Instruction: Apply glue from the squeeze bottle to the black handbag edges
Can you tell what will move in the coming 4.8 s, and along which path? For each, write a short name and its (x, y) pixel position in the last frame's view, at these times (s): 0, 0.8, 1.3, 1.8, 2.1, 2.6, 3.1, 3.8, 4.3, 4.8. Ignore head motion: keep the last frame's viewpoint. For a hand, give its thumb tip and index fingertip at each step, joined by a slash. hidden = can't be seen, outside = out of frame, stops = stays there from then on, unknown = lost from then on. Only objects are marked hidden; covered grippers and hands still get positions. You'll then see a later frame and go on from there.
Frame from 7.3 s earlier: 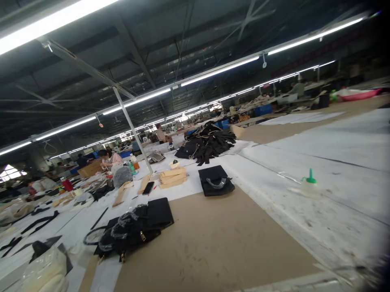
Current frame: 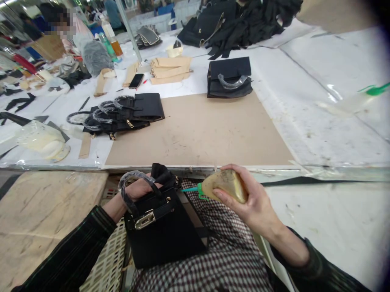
yellowish glue squeeze bottle with green nozzle: (223, 187) (225, 191) (229, 192) (231, 197) (228, 204) (239, 194) (244, 199) (237, 213) (241, 214) (236, 209)
black handbag with gold clasp and wrapped handles: (163, 225) (164, 228) (165, 230) (166, 231) (167, 231) (166, 230) (167, 231) (167, 233) stops
left hand: (167, 188)/(166, 181) (168, 190)/(167, 183) (169, 190)/(170, 184) (170, 192)/(173, 185) (171, 193)/(172, 187) (170, 192)/(172, 185) (171, 191)/(173, 185) (171, 194)/(173, 187) (173, 195)/(175, 188) (174, 195)/(176, 187)
right hand: (216, 190)/(223, 171) (215, 194)/(223, 174) (220, 194)/(227, 176) (221, 199)/(229, 179) (218, 207)/(223, 187) (247, 190)/(234, 179) (245, 201)/(240, 184) (229, 215)/(235, 194) (231, 217)/(237, 195) (227, 215)/(235, 193)

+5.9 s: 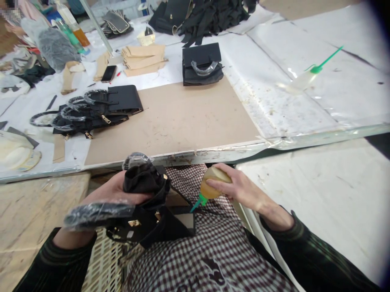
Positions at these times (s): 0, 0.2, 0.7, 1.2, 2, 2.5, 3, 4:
yellowish glue squeeze bottle with green nozzle: (214, 183) (222, 169) (206, 170) (204, 174) (205, 175) (207, 183) (212, 194) (214, 185)
right hand: (209, 179)/(210, 174) (218, 167)/(220, 164) (200, 172)/(207, 161) (199, 174)/(203, 165) (201, 173)/(205, 168) (204, 176)/(205, 179) (208, 187)/(206, 189) (213, 178)/(210, 180)

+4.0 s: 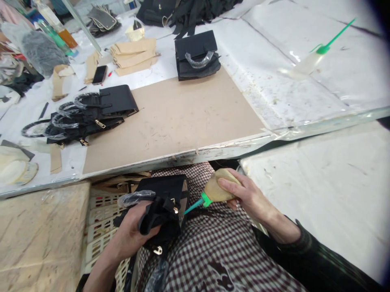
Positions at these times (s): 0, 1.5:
right hand: (219, 180)/(215, 181) (211, 183)/(212, 177)

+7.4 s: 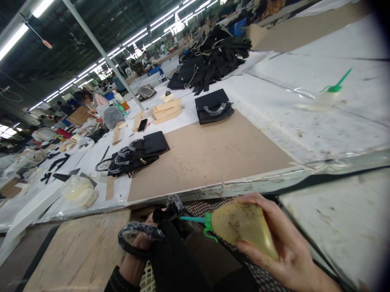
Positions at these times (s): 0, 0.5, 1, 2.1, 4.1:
yellowish glue squeeze bottle with green nozzle: (243, 227) (248, 214) (244, 205) (239, 209) (263, 210)
black handbag with gold clasp and wrapped handles: hidden (189, 258) (194, 262) (194, 269) (187, 241)
right hand: (235, 232)/(238, 200) (245, 216)/(248, 193) (237, 206)/(239, 189) (232, 215)/(231, 194) (258, 206)/(257, 200)

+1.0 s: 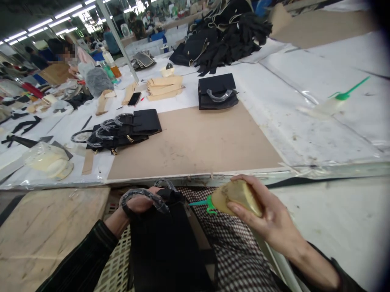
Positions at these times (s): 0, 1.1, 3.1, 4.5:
yellowish glue squeeze bottle with green nozzle: (236, 199) (230, 202) (252, 205) (228, 207)
black handbag with gold clasp and wrapped handles: (171, 245) (170, 251) (168, 226) (170, 236)
left hand: (167, 198)/(167, 203) (167, 203)/(168, 205) (157, 209)/(157, 215) (161, 245)/(171, 248)
right hand: (229, 200)/(233, 182) (221, 207)/(223, 186) (249, 201)/(246, 194) (222, 208)/(226, 196)

